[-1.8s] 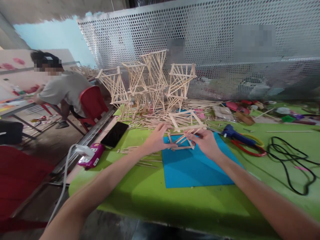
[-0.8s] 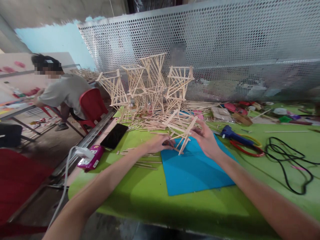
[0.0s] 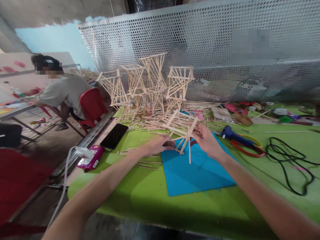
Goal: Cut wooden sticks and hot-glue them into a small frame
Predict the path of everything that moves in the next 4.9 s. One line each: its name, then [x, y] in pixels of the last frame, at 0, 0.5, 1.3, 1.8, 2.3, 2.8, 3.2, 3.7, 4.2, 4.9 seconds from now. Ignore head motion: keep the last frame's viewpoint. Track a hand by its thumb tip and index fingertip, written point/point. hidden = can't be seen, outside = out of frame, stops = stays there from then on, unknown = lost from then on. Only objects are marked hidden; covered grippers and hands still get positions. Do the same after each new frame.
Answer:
thin wooden stick: [190, 149] [181, 148] [180, 145] [176, 140] stops
right hand: [188, 131]/[188, 125] [186, 134]/[187, 124] [187, 133]/[187, 126] [189, 132]/[185, 128] [188, 134]/[185, 130] [192, 134]/[198, 120] [193, 133]/[190, 129] [192, 133]/[188, 129] stops

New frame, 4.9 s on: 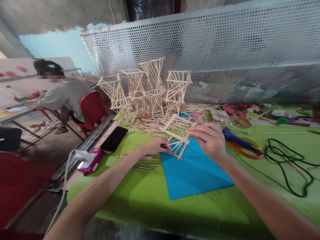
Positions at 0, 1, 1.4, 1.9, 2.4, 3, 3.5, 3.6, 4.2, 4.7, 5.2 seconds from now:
small wooden stick frame: [178, 135] [178, 136] [178, 136] [178, 136] [178, 136] [178, 136] [178, 135] [178, 135] [179, 133] [179, 124] [176, 126]
left hand: [172, 154]/[172, 153] [173, 154]/[171, 153] [172, 154]/[171, 152] [172, 154]/[171, 152] [173, 154]/[172, 152] [172, 154]/[171, 153] [172, 154]/[171, 152] [172, 154]/[172, 152] [171, 146]/[169, 145] [154, 129]/[154, 130] [175, 141]/[173, 135]
right hand: [192, 135]/[186, 132] [192, 136]/[186, 132] [191, 136]/[186, 132] [192, 135]/[190, 132] [191, 137]/[187, 133] [192, 135]/[187, 133] [192, 136]/[187, 134] [193, 135]/[188, 133] [196, 133]/[189, 131] [198, 123]/[198, 125] [181, 136]/[181, 139]

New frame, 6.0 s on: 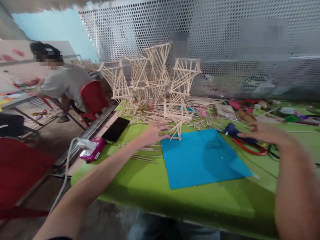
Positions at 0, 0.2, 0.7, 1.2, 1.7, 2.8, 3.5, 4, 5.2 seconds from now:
small wooden stick frame: [176, 121] [175, 121] [170, 110] [161, 103] [182, 124] stops
blue hot glue gun: [239, 133] [238, 133] [244, 116] [243, 111] [232, 124] [255, 113] [211, 133] [196, 137] [195, 137]
left hand: [171, 136]/[170, 130] [169, 138]/[168, 133] [165, 128]/[165, 128] [166, 127]/[166, 128] [177, 141]/[174, 139] [143, 105]/[148, 117] [174, 142]/[174, 140] stops
right hand: [236, 132]/[243, 125] [240, 136]/[245, 130] [236, 122]/[243, 119] [233, 117]/[237, 115] [225, 133]/[224, 134] [232, 114]/[233, 118] [207, 139]/[203, 134] [194, 142]/[192, 139] [192, 142]/[189, 140]

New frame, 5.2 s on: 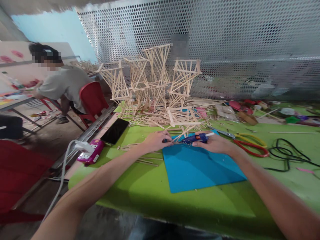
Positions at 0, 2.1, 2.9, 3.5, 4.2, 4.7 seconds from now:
small wooden stick frame: [182, 124] [182, 124] [173, 112] [181, 125] stops
blue hot glue gun: [195, 139] [242, 128] [248, 133] stops
thin wooden stick: hidden hidden [199, 114] [198, 127] [181, 137] [180, 137]
left hand: [173, 144]/[173, 143] [173, 143]/[172, 143] [168, 132]/[167, 133] [171, 143]/[172, 143] stops
right hand: [192, 144]/[189, 142] [238, 126]/[245, 120] [200, 125]/[198, 125] [192, 134]/[191, 136] [182, 139]/[182, 143] [182, 139]/[181, 143]

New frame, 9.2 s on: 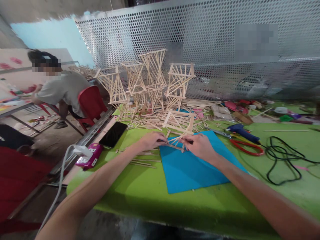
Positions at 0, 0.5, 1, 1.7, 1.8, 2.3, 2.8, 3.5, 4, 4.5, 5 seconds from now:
left hand: [167, 144]/[169, 144] [167, 144]/[168, 145] [168, 145]/[169, 143] [176, 135]/[182, 129] [179, 134]/[186, 127] [180, 133]/[188, 131] [181, 136]/[186, 135] [159, 108]/[161, 107] [174, 133]/[182, 133] [184, 127]/[186, 127] [185, 125]/[185, 126]

